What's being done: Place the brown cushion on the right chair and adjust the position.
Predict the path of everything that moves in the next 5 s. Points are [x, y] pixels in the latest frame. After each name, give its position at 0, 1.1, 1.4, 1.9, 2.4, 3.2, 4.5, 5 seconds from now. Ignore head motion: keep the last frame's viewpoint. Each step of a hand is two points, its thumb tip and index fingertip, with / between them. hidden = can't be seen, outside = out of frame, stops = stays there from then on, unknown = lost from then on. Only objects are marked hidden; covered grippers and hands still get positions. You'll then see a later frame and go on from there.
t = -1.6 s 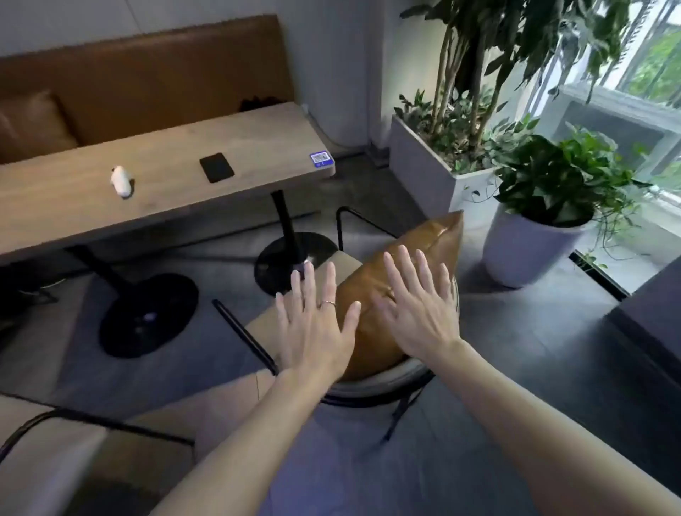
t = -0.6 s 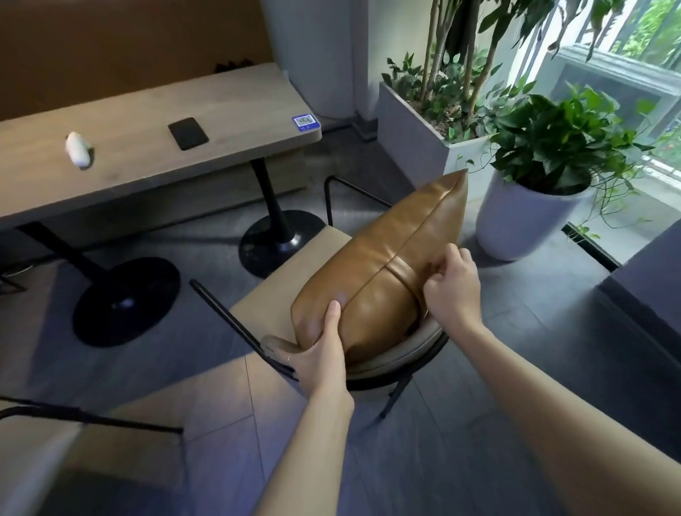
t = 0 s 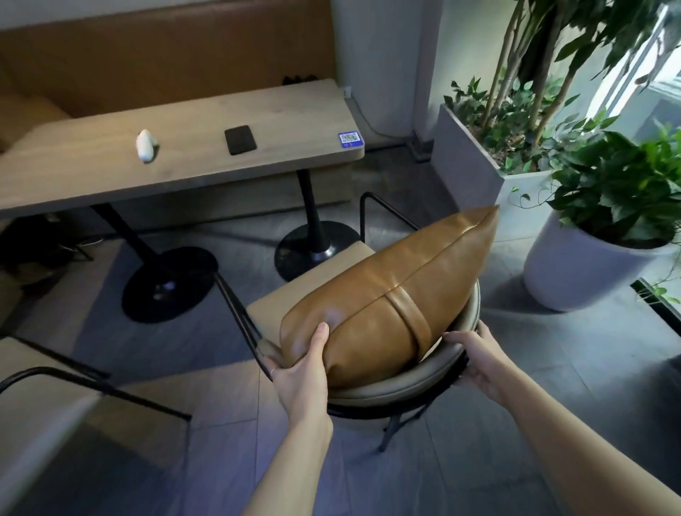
brown leather cushion: [388, 303] [338, 266] [310, 258] [285, 246] [280, 239] [268, 230] stops
beige chair with black metal frame: [362, 378] [331, 335] [315, 325] [299, 313] [298, 307] [298, 304] [283, 308] [284, 311]
left hand: [324, 320]/[274, 345] [273, 266]/[243, 281] [245, 248]/[223, 264] [208, 239]/[193, 259] [223, 239]/[215, 257] [227, 237]/[164, 201] [335, 271]/[336, 206] [340, 272]/[338, 206]
right hand: [444, 339]/[453, 326] [385, 301]/[400, 299] [352, 293]/[382, 290] [320, 279]/[366, 279] [312, 276]/[356, 277] [319, 277]/[351, 277] [344, 250]/[366, 236] [346, 253]/[370, 239]

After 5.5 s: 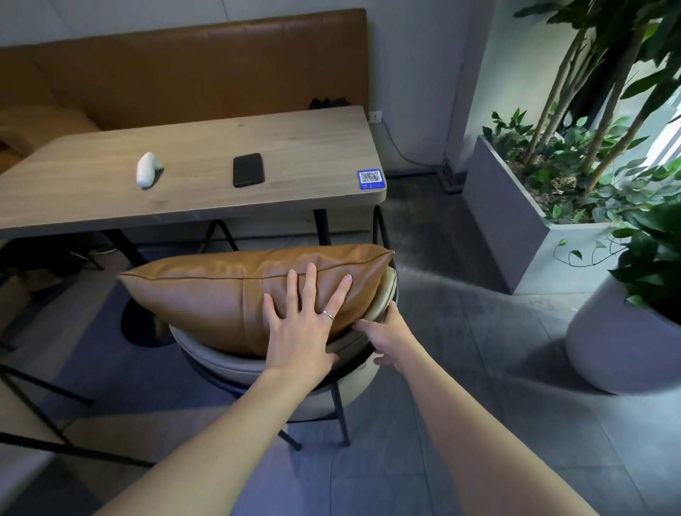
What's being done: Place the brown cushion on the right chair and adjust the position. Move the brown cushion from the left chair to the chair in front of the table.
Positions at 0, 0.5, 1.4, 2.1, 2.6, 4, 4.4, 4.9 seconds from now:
brown leather cushion: [257, 294] [285, 294] [201, 292] stops
beige chair with black metal frame: [279, 367] [310, 332] stops
beige chair with black metal frame: [23, 442] [23, 442] [23, 442] [23, 442] outside outside outside outside
left hand: [343, 345]/[342, 271] [221, 274]/[216, 252] unknown
right hand: [350, 325]/[381, 309] [295, 284]/[313, 292] unknown

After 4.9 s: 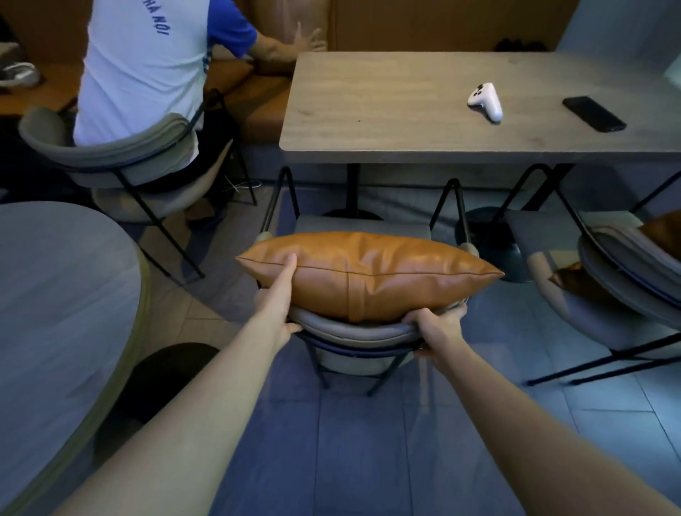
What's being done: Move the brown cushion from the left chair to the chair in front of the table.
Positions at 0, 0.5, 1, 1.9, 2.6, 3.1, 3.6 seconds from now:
brown leather cushion: [367, 275] [387, 266] [386, 263] [393, 263] [396, 262] [398, 259] [391, 258]
beige chair with black metal frame: [362, 325] [374, 318] [379, 311] [377, 313] [379, 310] [377, 308] [373, 306]
left hand: [297, 250]/[279, 283] [317, 252]/[299, 278] [314, 260]/[295, 271] [302, 249]/[295, 266] [307, 249]/[301, 261] [309, 247]/[303, 263] [307, 243]/[293, 227]
right hand: [404, 317]/[455, 301] [427, 311]/[465, 292] [333, 323]/[341, 316] [326, 318]/[333, 310] [341, 335]/[340, 323] [337, 327]/[341, 313] [346, 295]/[354, 299]

